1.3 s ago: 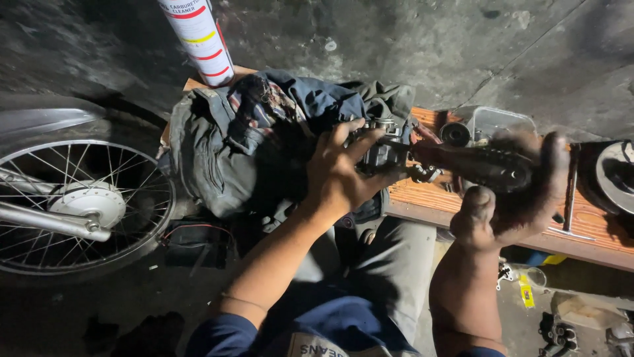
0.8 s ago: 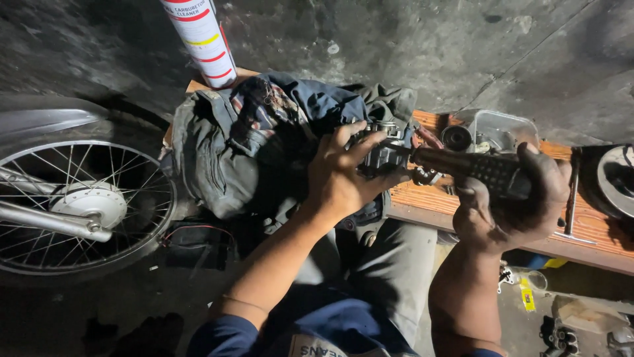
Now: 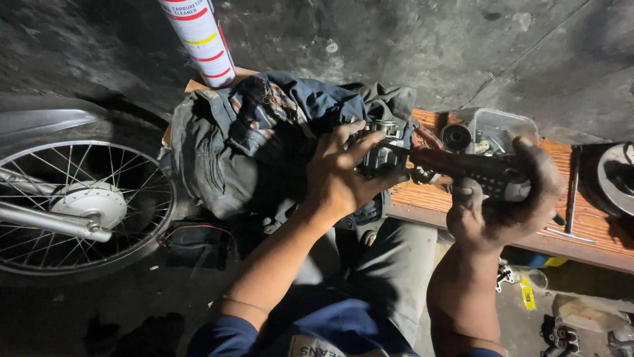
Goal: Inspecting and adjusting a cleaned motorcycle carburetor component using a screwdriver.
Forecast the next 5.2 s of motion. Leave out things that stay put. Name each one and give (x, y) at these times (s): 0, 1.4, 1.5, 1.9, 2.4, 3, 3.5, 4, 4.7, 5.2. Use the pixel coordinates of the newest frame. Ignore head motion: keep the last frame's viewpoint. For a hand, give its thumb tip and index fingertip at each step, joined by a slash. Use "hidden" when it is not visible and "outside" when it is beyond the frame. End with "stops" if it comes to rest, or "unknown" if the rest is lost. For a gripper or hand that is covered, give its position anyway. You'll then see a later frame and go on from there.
right hand: (470, 181)/(527, 148) (440, 186)/(525, 159) (461, 181)/(533, 151) (457, 180)/(530, 149) (476, 188)/(553, 139) (473, 190)/(541, 163) (467, 183)/(547, 162) (478, 198)/(565, 156) (480, 193)/(555, 165) (461, 188)/(525, 165)

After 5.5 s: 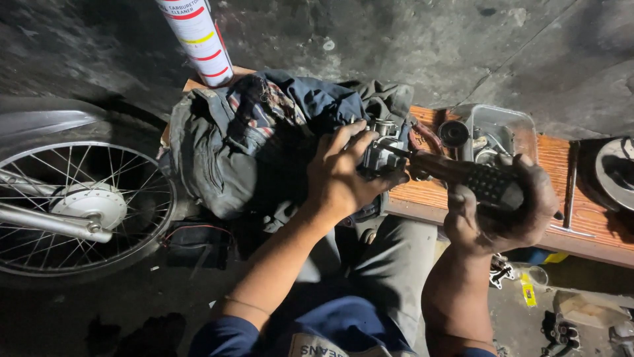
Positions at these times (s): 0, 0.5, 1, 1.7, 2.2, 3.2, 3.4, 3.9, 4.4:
left hand: (398, 178)/(374, 132) (399, 179)/(376, 135) (404, 179)/(375, 141) (405, 177)/(376, 132) (401, 180)/(375, 137) (397, 181)/(379, 134) (403, 183)/(379, 135) (401, 178)/(380, 133) (411, 183)/(376, 137)
right hand: (466, 191)/(531, 166) (463, 192)/(547, 167) (468, 200)/(554, 168) (457, 189)/(529, 170) (470, 198)/(538, 175) (470, 201)/(539, 182) (475, 211)/(528, 181) (482, 199)/(542, 184) (474, 205)/(555, 174)

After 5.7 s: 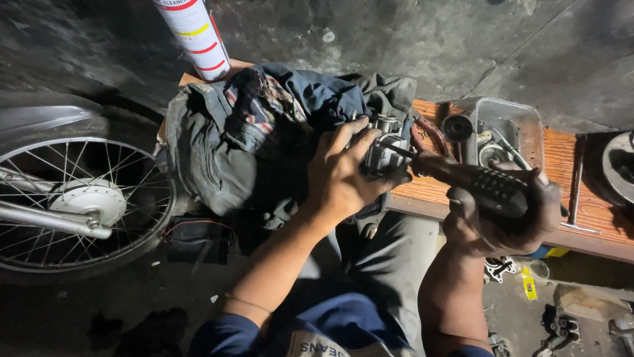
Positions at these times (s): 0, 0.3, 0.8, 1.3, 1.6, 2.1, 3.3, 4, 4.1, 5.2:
screwdriver with red and black handle: (455, 175) (456, 173) (454, 179) (458, 175) (454, 171) (458, 156) (464, 142) (464, 134) (465, 133) (470, 131)
metal motorcycle carburetor: (383, 149) (383, 149) (382, 148) (384, 148) (383, 148) (382, 144) (385, 138) stops
left hand: (401, 176)/(377, 130) (395, 173)/(373, 138) (401, 173)/(379, 127) (402, 170)/(377, 128) (400, 175)/(376, 128) (400, 168)/(377, 124) (400, 164)/(378, 125) stops
right hand: (460, 194)/(537, 181) (470, 208)/(565, 173) (444, 196)/(519, 183) (477, 204)/(564, 175) (468, 193)/(542, 182) (475, 174)/(543, 151) (482, 153)/(544, 124) (478, 144)/(567, 110) (485, 146)/(575, 108) (487, 143)/(588, 102)

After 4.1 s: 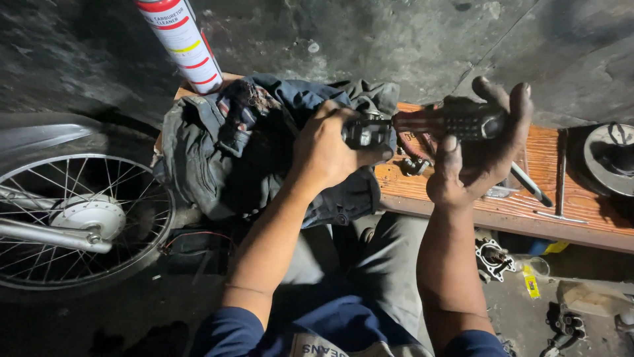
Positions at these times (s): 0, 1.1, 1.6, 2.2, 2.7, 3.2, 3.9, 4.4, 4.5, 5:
left hand: (389, 158)/(362, 124) (387, 158)/(359, 121) (387, 158)/(359, 122) (382, 161)/(359, 124) (385, 161)/(359, 121) (384, 160)/(361, 121) (386, 160)/(361, 121) (383, 160)/(357, 123) (383, 158)/(356, 122) (376, 162)/(360, 121)
right hand: (453, 133)/(524, 91) (455, 130)/(534, 86) (460, 139)/(528, 100) (461, 137)/(530, 102) (452, 134)/(529, 96) (451, 133)/(528, 97) (457, 130)/(537, 84) (455, 130)/(530, 84) (454, 127)/(531, 83) (442, 127)/(490, 103)

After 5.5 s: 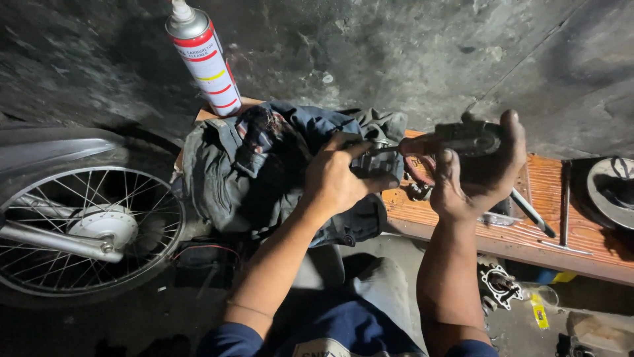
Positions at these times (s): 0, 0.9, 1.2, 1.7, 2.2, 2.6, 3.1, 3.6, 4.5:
right hand: (451, 149)/(515, 119) (456, 155)/(515, 119) (454, 156)/(509, 118) (452, 161)/(520, 116) (455, 163)/(503, 126) (452, 161)/(512, 128) (447, 162)/(517, 127) (439, 161)/(515, 129) (432, 167)/(503, 135)

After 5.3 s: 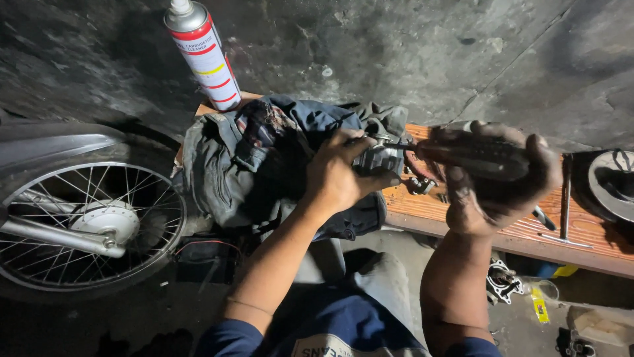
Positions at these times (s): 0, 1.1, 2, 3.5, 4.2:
screwdriver with red and black handle: (456, 155) (439, 176) stops
left hand: (393, 181)/(371, 144) (378, 158)/(369, 128) (378, 158)/(371, 127) (374, 183)/(370, 123) (375, 183)/(369, 123)
right hand: (459, 168)/(535, 145) (444, 185)/(505, 156) (436, 183)/(500, 155) (443, 176)/(504, 146) (444, 178)/(505, 152)

